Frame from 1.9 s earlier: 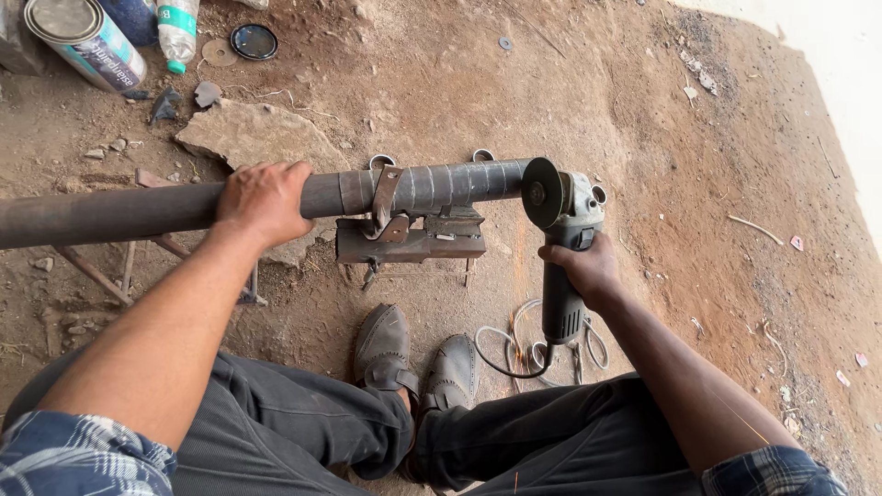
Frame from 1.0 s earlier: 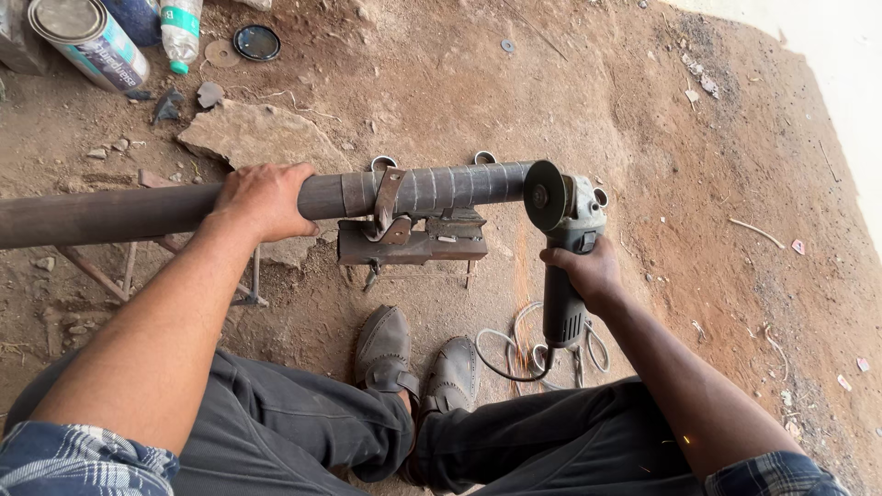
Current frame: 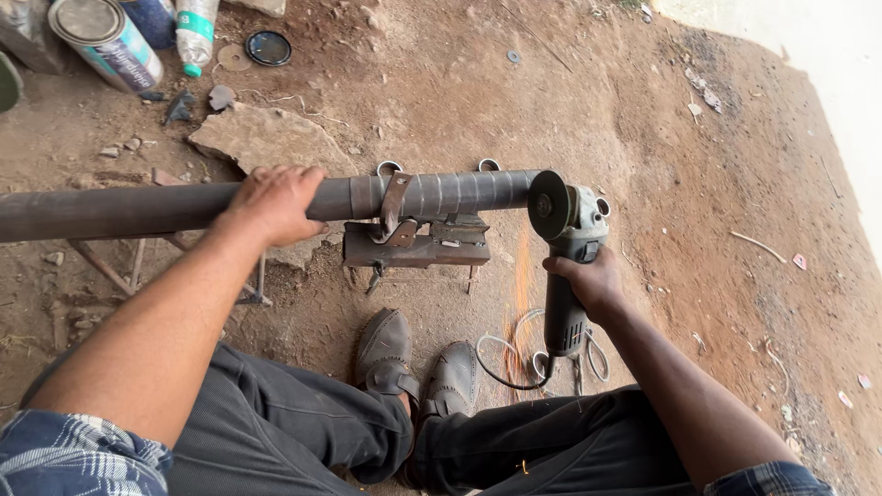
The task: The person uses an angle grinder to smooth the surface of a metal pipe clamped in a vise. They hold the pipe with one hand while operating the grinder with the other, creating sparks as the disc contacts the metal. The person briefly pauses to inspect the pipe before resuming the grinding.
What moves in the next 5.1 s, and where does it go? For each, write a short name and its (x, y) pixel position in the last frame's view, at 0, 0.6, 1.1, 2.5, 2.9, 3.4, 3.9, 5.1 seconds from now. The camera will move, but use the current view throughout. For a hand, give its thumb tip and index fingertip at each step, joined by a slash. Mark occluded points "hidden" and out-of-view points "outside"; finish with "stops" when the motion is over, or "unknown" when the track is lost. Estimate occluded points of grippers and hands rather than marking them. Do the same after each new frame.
long grey metal pipe: (276, 203) (276, 204) (272, 198) (292, 204) stops
left hand: (317, 231)/(316, 179) (284, 230)/(290, 189) (278, 230)/(289, 181) (305, 237)/(314, 193) (306, 230)/(309, 197) (313, 228)/(313, 183) (307, 223)/(309, 196) (321, 228)/(313, 189)

